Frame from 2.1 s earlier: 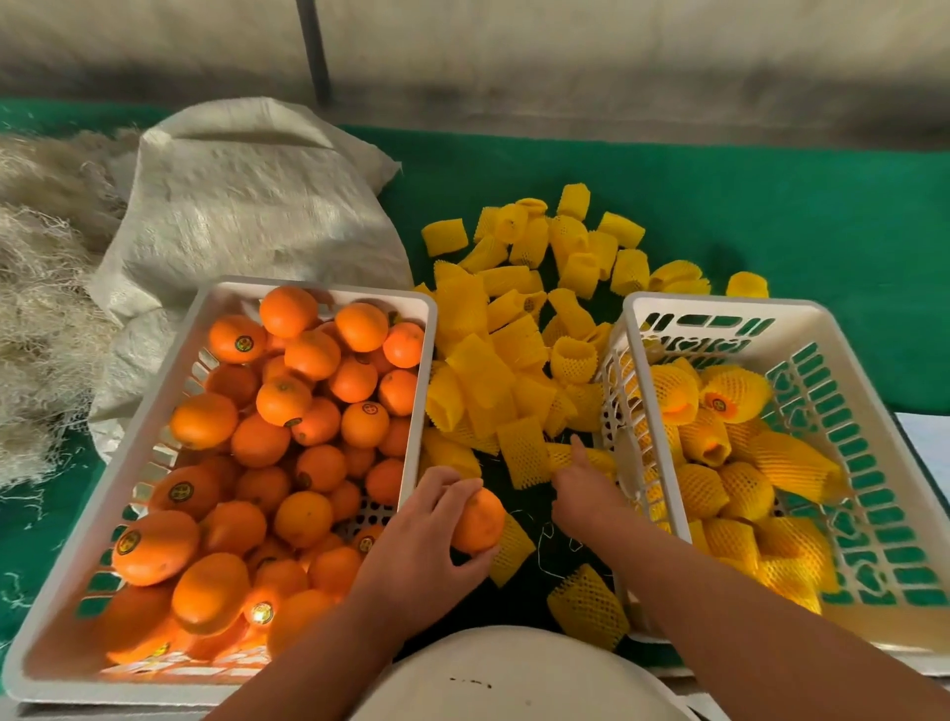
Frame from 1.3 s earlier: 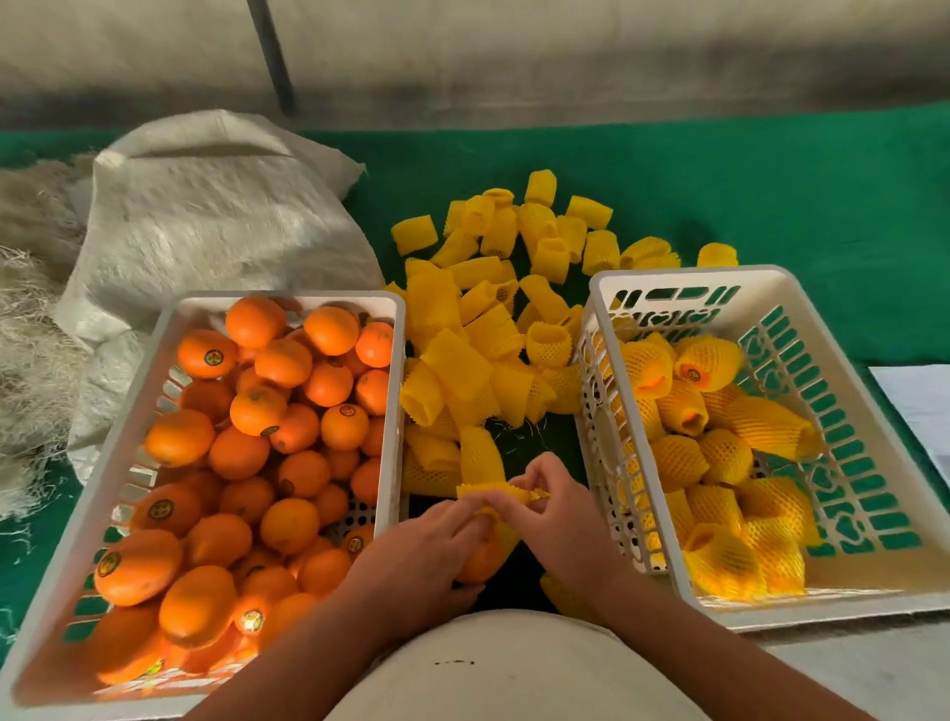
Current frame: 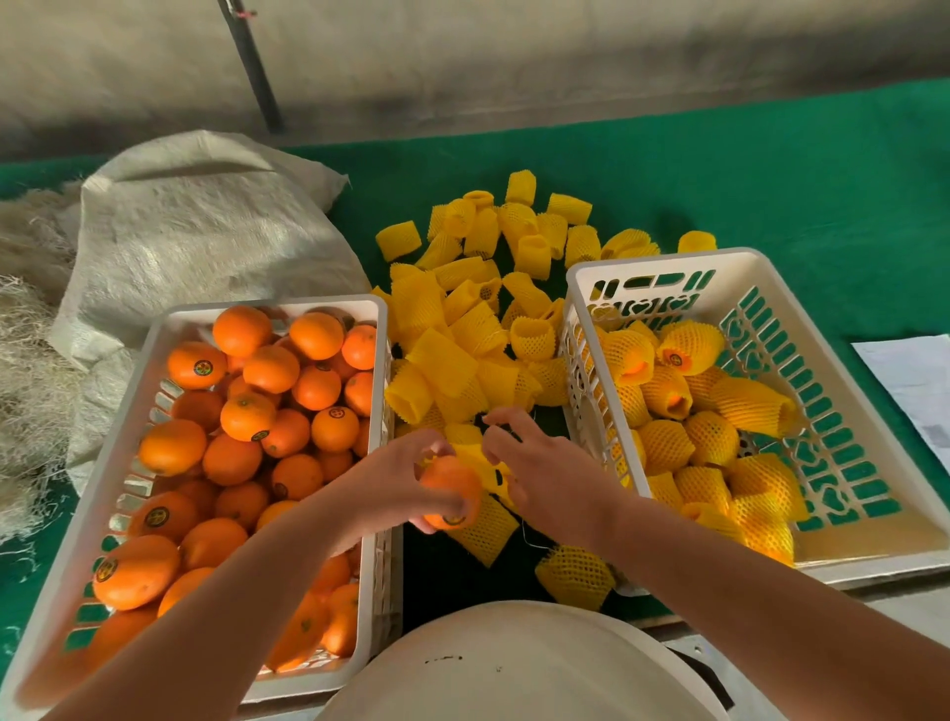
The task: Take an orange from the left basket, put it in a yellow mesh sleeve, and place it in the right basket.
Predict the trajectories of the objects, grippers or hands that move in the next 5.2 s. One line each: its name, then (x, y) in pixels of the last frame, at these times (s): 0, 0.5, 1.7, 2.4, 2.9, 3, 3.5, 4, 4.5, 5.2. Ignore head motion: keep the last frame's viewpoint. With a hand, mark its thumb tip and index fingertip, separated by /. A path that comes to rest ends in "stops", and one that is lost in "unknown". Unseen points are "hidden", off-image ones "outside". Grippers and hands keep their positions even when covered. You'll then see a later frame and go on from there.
orange: (448, 492) (429, 430) (462, 458) (475, 441) (510, 432) (512, 438) (520, 443) (697, 394) (693, 404) (693, 404)
yellow mesh sleeve: (484, 461) (479, 467) (460, 436) (472, 434) (506, 433) (509, 440) (519, 445) (697, 394) (693, 404) (693, 404)
left hand: (475, 504)/(465, 454) (425, 403)/(429, 409) (497, 474)/(446, 416) (482, 496)/(440, 427) (473, 472)/(461, 433) (466, 437)/(442, 410) (500, 437)/(504, 417) (428, 526)/(425, 517) (424, 514)/(433, 513) (344, 452)/(321, 414)
right hand: (515, 482)/(491, 466) (523, 510)/(477, 486) (468, 487)/(467, 419) (440, 467)/(497, 376) (480, 443)/(537, 376) (484, 458)/(534, 380) (531, 427)/(534, 397) (690, 374)/(730, 367) (695, 415)/(736, 399) (590, 459)/(600, 426)

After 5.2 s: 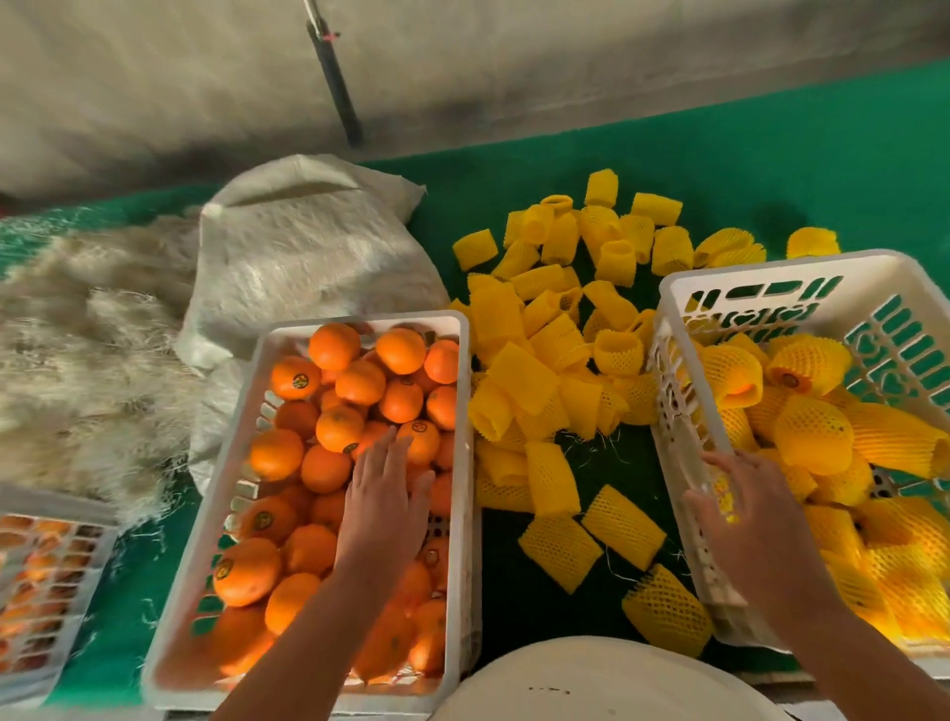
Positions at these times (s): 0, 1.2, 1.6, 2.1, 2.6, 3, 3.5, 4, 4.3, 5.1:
orange: (340, 428) (505, 498) (517, 517) (537, 561) (547, 547) (555, 504) (554, 497) (521, 472) (529, 475) (603, 468)
yellow mesh sleeve: (551, 479) (551, 479) (544, 464) (558, 507) (561, 513) (569, 500) (563, 463) (529, 449) (539, 462) (597, 470)
left hand: (429, 471)/(406, 432) (537, 532)/(513, 460) (535, 560)/(531, 492) (547, 612)/(566, 516) (572, 585)/(548, 525) (575, 496)/(541, 487) (576, 510)/(554, 476) (559, 475)/(506, 442) (565, 500)/(512, 442) (555, 479)/(543, 456)
right hand: (691, 494)/(703, 458) (578, 538)/(566, 518) (567, 528)/(551, 491) (577, 527)/(561, 511) (594, 520)/(572, 491) (583, 536)/(567, 483) (561, 525)/(556, 470) (544, 523)/(529, 465) (544, 499)/(594, 403) (567, 497)/(625, 396)

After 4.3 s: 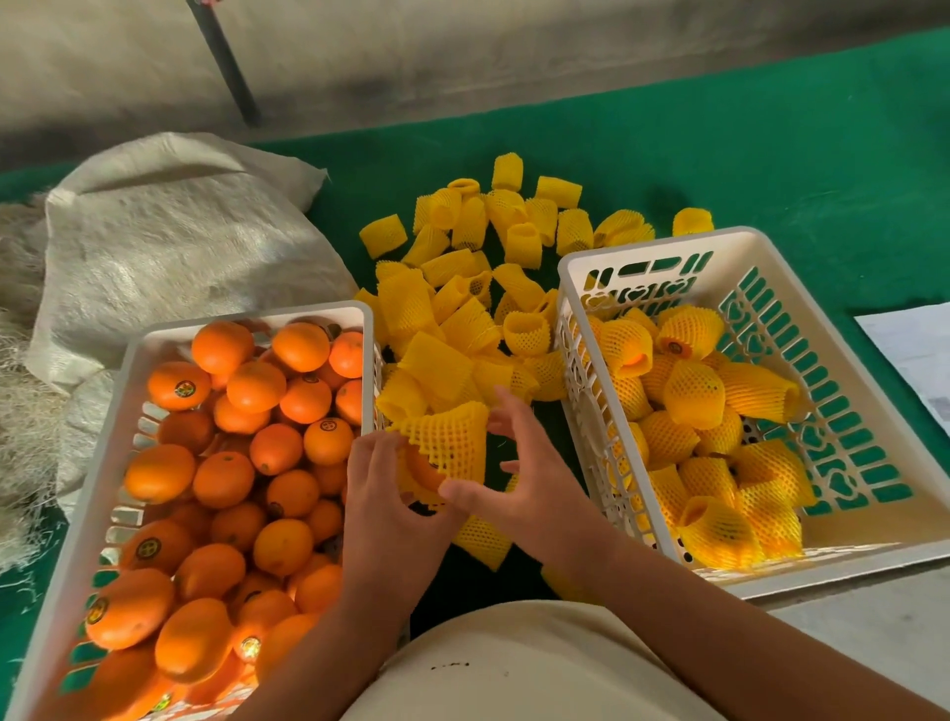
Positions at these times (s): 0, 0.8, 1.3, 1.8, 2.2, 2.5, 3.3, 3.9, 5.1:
orange: (430, 464) (502, 448) (490, 449) (653, 360) (639, 393) (641, 406) stops
yellow mesh sleeve: (442, 449) (498, 451) (491, 453) (652, 363) (639, 393) (641, 406) stops
orange: (223, 479) (223, 479) (223, 479) (223, 479) (223, 479) (223, 479) (223, 479) (222, 476) (395, 481)
left hand: (469, 483)/(415, 432) (454, 465)/(444, 443) (477, 435)/(482, 413) (434, 556)/(437, 518) (433, 539)/(439, 521) (417, 523)/(421, 512) (303, 523)/(276, 486) (221, 502)/(227, 456) (389, 464)/(401, 459)
right hand: (443, 486)/(492, 385) (470, 481)/(519, 375) (494, 456)/(499, 414) (656, 346)/(669, 334) (625, 393)/(658, 369) (646, 407)/(669, 388) (590, 455)/(617, 416) (590, 454)/(615, 418) (517, 490)/(506, 465)

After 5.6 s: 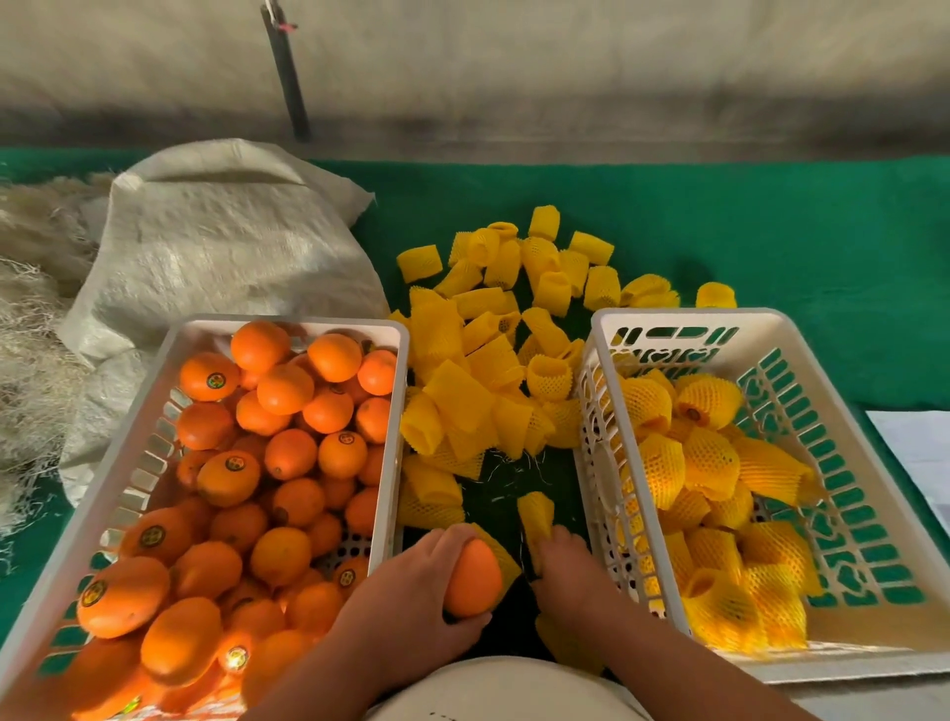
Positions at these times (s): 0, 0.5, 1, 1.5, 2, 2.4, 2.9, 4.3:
orange: (471, 577) (491, 572) (481, 536) (425, 451) (453, 472) (480, 519) (451, 499) (478, 516)
yellow mesh sleeve: (536, 522) (497, 493) (505, 494) (483, 485) (483, 508) (498, 487) (482, 484) (482, 505)
left hand: (504, 626)/(483, 525) (527, 630)/(506, 514) (517, 576)/(492, 481) (422, 433)/(427, 430) (477, 461)/(455, 442) (505, 545)/(479, 476) (486, 525)/(440, 451) (439, 503)/(436, 475)
right hand: (538, 579)/(540, 544) (502, 490)/(493, 487) (512, 513)/(503, 475) (522, 539)/(483, 499) (479, 531)/(473, 481) (484, 542)/(495, 463) (468, 564)/(457, 475) (473, 540)/(512, 449)

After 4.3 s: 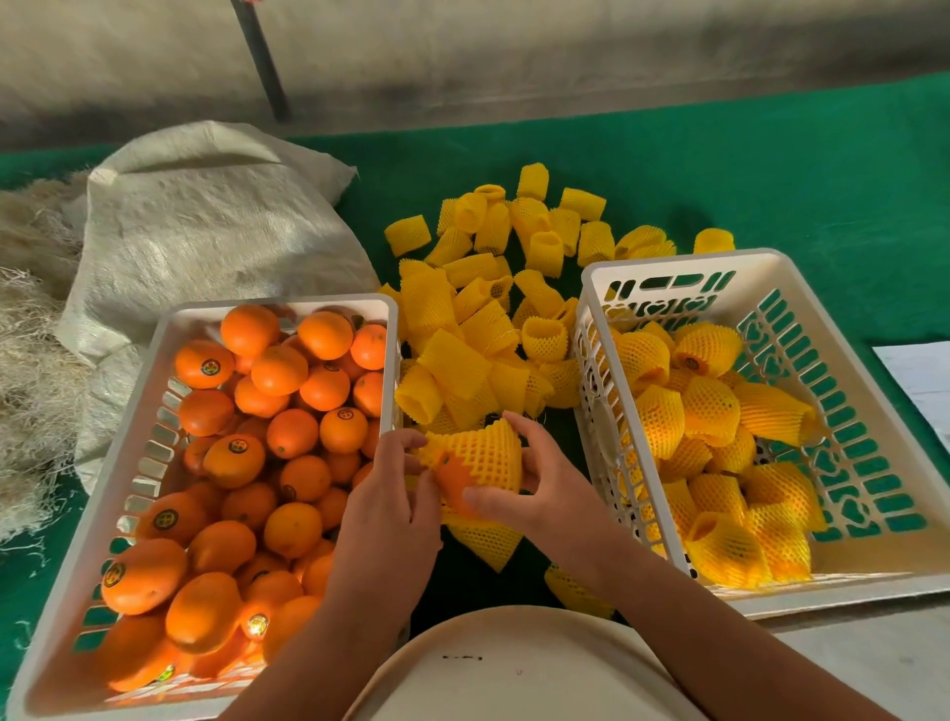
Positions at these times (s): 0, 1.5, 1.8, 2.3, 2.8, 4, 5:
orange: (471, 476) (643, 400) (766, 428) (761, 469) stops
yellow mesh sleeve: (477, 465) (640, 404) (766, 428) (761, 469) stops
orange: (292, 529) (292, 529) (292, 529) (292, 529) hidden (319, 499) (435, 514)
left hand: (431, 465)/(426, 438) (456, 514)/(449, 485) (441, 543)/(438, 521) (434, 541)/(435, 525) (375, 480)/(362, 440) (328, 488)/(305, 481) (475, 543)/(441, 469)
right hand: (464, 497)/(502, 409) (642, 405)/(667, 364) (731, 435)/(801, 400) (796, 430)/(822, 410) (596, 482)/(601, 459) (597, 486)/(598, 462) (530, 557)/(503, 497)

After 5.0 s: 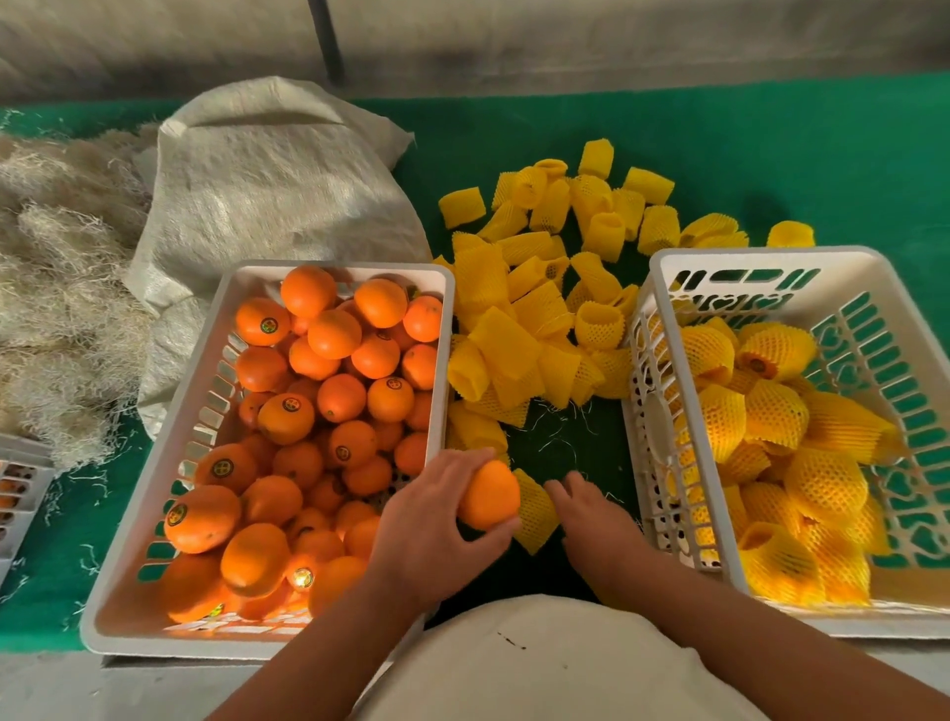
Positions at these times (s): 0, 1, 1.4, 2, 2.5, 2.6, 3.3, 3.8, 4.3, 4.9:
orange: (487, 494) (502, 507) (571, 526) (521, 461) (529, 440) (537, 452) (539, 475) (505, 453) (517, 460) (546, 454)
yellow mesh sleeve: (530, 511) (531, 474) (562, 449) (571, 452) (560, 467) (567, 466) (541, 424) (534, 427) (546, 440) (544, 447)
left hand: (527, 527)/(495, 448) (533, 539)/(511, 466) (598, 567)/(597, 460) (541, 431)/(510, 427) (536, 405)/(515, 421) (557, 426)/(524, 425) (585, 493)/(537, 431) (543, 459)/(511, 429) (553, 490)/(501, 433) (556, 504)/(501, 439)
right hand: (568, 544)/(544, 482) (548, 472)/(554, 488) (567, 449)/(578, 470) (587, 464)/(578, 425) (575, 449)/(571, 452) (576, 444)/(575, 449) (555, 455)/(556, 442) (540, 469)/(532, 477) (537, 464)/(593, 369) (510, 489)/(563, 388)

